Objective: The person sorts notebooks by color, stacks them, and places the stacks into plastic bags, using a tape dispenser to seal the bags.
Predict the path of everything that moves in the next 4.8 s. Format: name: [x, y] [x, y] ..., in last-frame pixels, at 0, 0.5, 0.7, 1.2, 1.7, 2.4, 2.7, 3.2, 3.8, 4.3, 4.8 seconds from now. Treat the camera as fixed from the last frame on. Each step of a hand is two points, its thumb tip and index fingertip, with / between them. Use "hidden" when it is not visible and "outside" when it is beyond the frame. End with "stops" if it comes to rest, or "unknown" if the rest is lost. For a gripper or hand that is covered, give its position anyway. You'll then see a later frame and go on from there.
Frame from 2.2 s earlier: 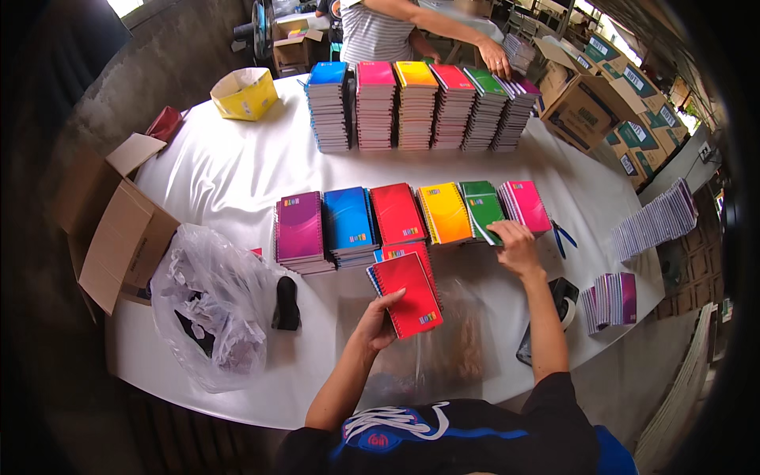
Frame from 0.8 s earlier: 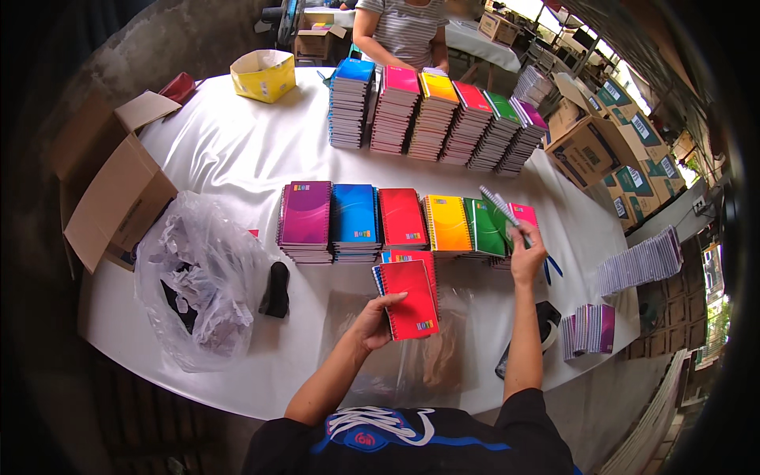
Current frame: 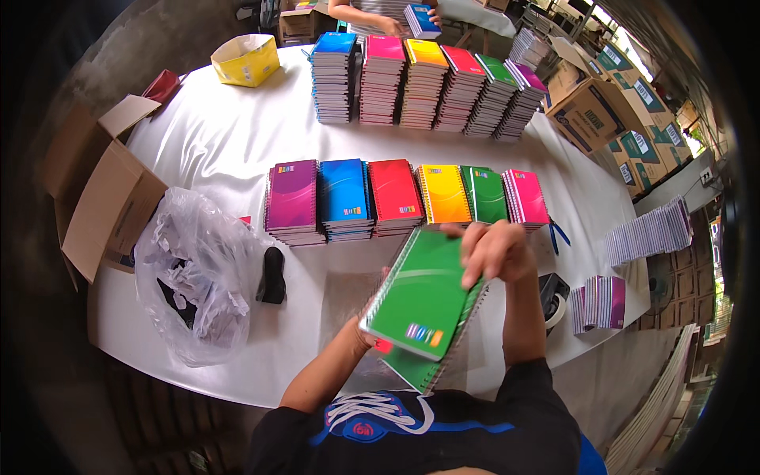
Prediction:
stack of assorted spiral notebooks: [382, 342] [425, 320] [416, 309] [407, 297] [409, 299] [386, 326] [371, 348] [329, 337] [329, 328] [353, 366] [409, 359]
green spiral notebooks: [425, 297] [421, 317] [413, 305] [405, 295] [408, 296] [362, 286] [350, 393] [329, 382] [313, 373] hidden hidden
pink spiral notebooks: [527, 196] [527, 196] [530, 198] [529, 196] [528, 200] [339, 389] [330, 375] [302, 343] [289, 335] [346, 340] hidden
purple spiral notebooks: [291, 195] [291, 195] [291, 195] [291, 195] [291, 195] [291, 195] [291, 195] [298, 185] [289, 208] [345, 371] hidden
left hand: [393, 271]/[437, 275] [396, 321]/[425, 314] [391, 309]/[418, 301] [389, 301]/[410, 292] [391, 301]/[410, 293] [346, 298]/[391, 296] [339, 351]/[378, 329] [309, 345]/[329, 330] [297, 319]/[328, 311] [320, 344]/[375, 327] [354, 348]/[369, 315]
right hand: [477, 274]/[488, 280] [531, 225]/[527, 191] [533, 229]/[529, 197] [544, 206]/[538, 193] [526, 227]/[523, 208] [441, 328]/[439, 328] [402, 320]/[386, 341] [295, 222]/[286, 199] [331, 181]/[321, 171] [408, 330]/[362, 333] [403, 380]/[422, 338]

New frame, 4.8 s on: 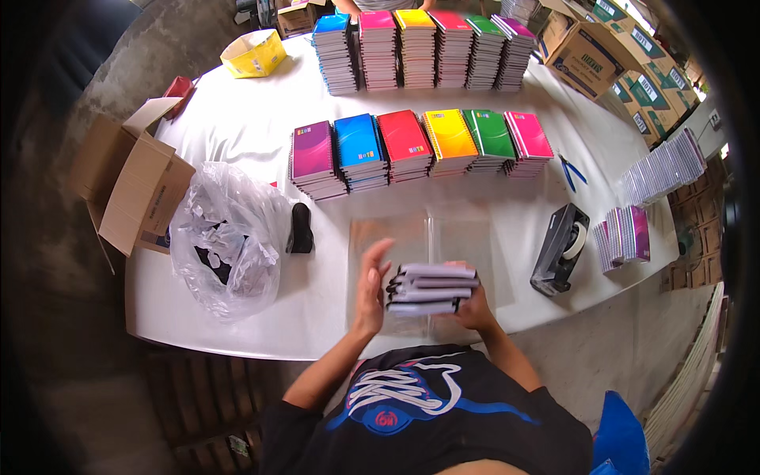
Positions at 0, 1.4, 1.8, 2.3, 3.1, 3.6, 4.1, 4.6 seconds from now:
stack of assorted spiral notebooks: [431, 289] [439, 281] [430, 252] [417, 252] [414, 248] [413, 253] [426, 252] [429, 252]
clear plastic wrapping: [422, 267] [422, 267] [422, 267] [422, 267] [422, 267] [413, 256] [431, 258] [447, 258]
left hand: [374, 275]/[389, 249] [397, 286]/[369, 258] [399, 278]/[366, 256] [384, 283]/[360, 239] [432, 284]/[407, 213] [394, 205]/[392, 202] [426, 276]/[424, 241] [432, 272]/[432, 238]
right hand: [429, 316]/[442, 268] [443, 283]/[442, 275] [434, 253]/[436, 245] [420, 255]/[423, 248] [412, 244]/[433, 211] [416, 252]/[434, 215] [444, 252]/[458, 225] [481, 262]/[492, 249]

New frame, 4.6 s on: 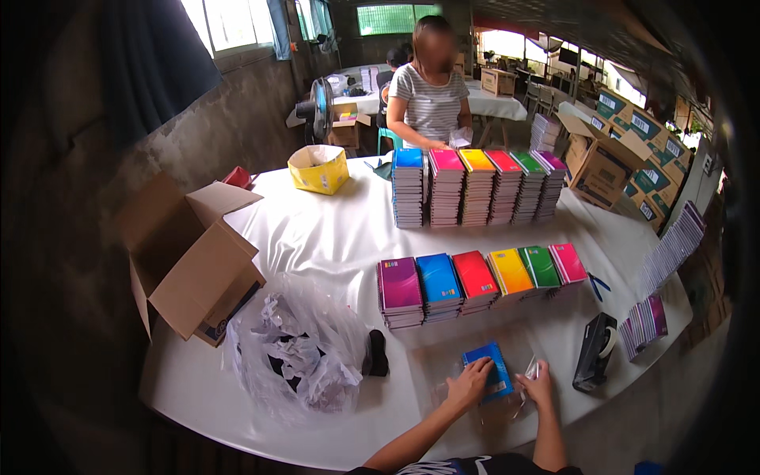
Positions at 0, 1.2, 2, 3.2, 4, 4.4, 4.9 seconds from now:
stack of assorted spiral notebooks: [488, 372] [477, 378] [482, 375] [480, 375] [483, 380] [467, 397] [477, 397]
clear plastic wrapping: [494, 376] [480, 378] [487, 383] [484, 383] [487, 382] [470, 398] [480, 401]
left hand: [490, 388]/[490, 360] [487, 398]/[473, 362] [478, 383]/[476, 366] [480, 385]/[477, 358] [491, 410]/[433, 362] [476, 428]/[433, 374] [464, 427]/[460, 403]
right hand: [525, 376]/[534, 364] [494, 372]/[490, 368] [487, 380]/[468, 347] [559, 375]/[560, 361] [481, 401]/[502, 353] [485, 417]/[486, 383] [496, 425]/[507, 386]

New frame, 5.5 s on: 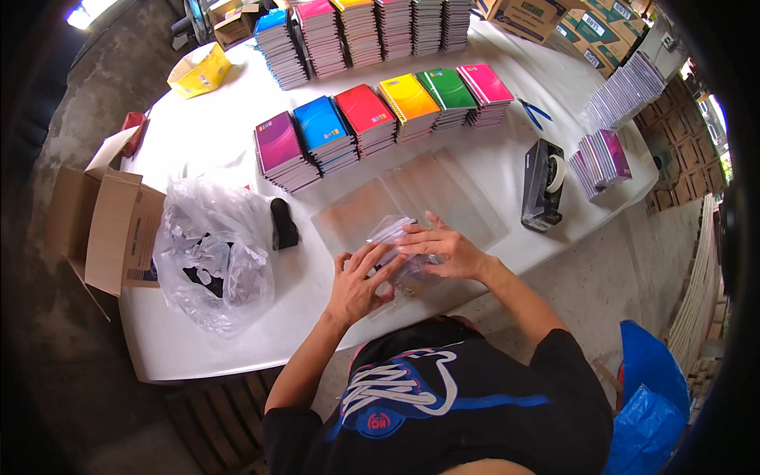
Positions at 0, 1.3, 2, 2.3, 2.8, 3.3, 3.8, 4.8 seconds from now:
left hand: [390, 289]/[402, 256] [371, 212]/[378, 195] [386, 294]/[396, 246] [379, 292]/[394, 246] [378, 304]/[402, 257] [385, 301]/[406, 257] [399, 257]/[386, 243] [389, 247]/[376, 235]
right hand: [421, 271]/[402, 254] [419, 265]/[403, 257] [554, 203]/[553, 208] [559, 208]/[552, 207] [436, 240]/[420, 184] [423, 239]/[410, 174] [412, 260]/[403, 245] [404, 249]/[398, 234]

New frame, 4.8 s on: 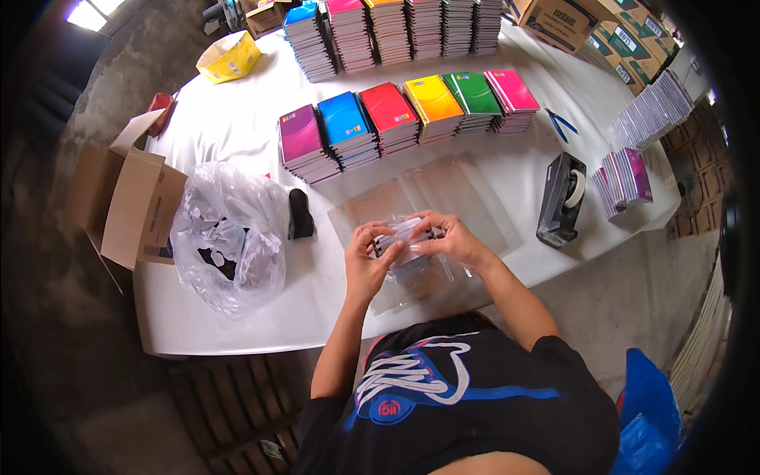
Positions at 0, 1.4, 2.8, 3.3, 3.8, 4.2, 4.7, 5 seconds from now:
stack of assorted spiral notebooks: [403, 243] [411, 244] [409, 248] [425, 245] [400, 261] [399, 260] [401, 253] [403, 247]
clear plastic wrapping: [405, 247] [413, 248] [409, 252] [425, 250] [402, 265] [399, 264] [401, 256] [401, 250]
left hand: [401, 246]/[389, 234] [408, 262]/[413, 251] [406, 270]/[407, 245] [428, 261]/[424, 208] [396, 281]/[374, 221] [373, 287]/[376, 261] [367, 270]/[398, 247] [369, 272]/[403, 250]
right hand: [415, 250]/[410, 235] [555, 208]/[562, 205] [411, 253]/[417, 275] [410, 289]/[408, 297] [395, 289]/[418, 227] [409, 306]/[426, 270] [426, 300]/[398, 262] [432, 241]/[429, 224]

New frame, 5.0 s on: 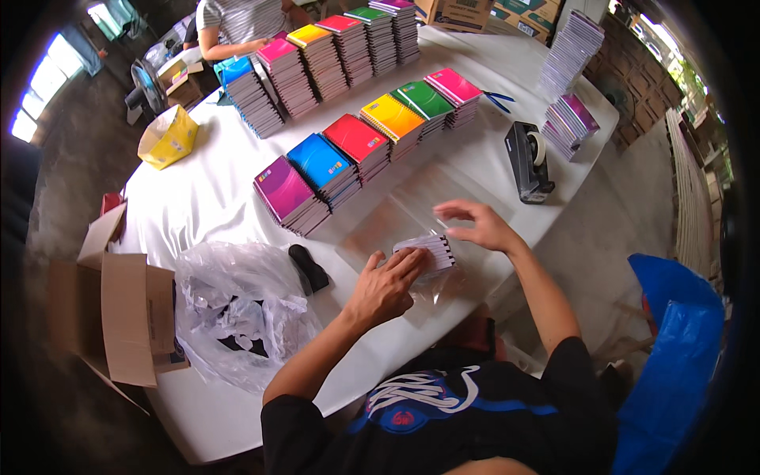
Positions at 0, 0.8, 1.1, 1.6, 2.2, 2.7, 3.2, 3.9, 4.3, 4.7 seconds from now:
stack of assorted spiral notebooks: [424, 256] [422, 264] [421, 264] [422, 262] [429, 261] [430, 259] [428, 261] [431, 274] [430, 267] [430, 263]
clear plastic wrapping: [424, 260] [424, 267] [423, 266] [423, 264] [429, 261] [429, 257] [426, 257] [432, 275] [431, 269] [432, 264]
left hand: [402, 293]/[426, 259] [396, 313]/[433, 267] [398, 319]/[432, 268] [401, 321]/[437, 266] [424, 309]/[440, 263] [432, 253]/[424, 245] [420, 252]/[415, 248] [434, 283]/[416, 244] [424, 289]/[434, 274] [426, 286]/[435, 272]
right hand: [450, 240]/[440, 226] [543, 178]/[544, 184] [549, 178]/[541, 182] [479, 230]/[450, 189] [446, 271]/[435, 267] [436, 271]/[434, 202] [430, 252]/[419, 227] [433, 257]/[429, 255] [528, 191]/[527, 180] [540, 165]/[532, 173]

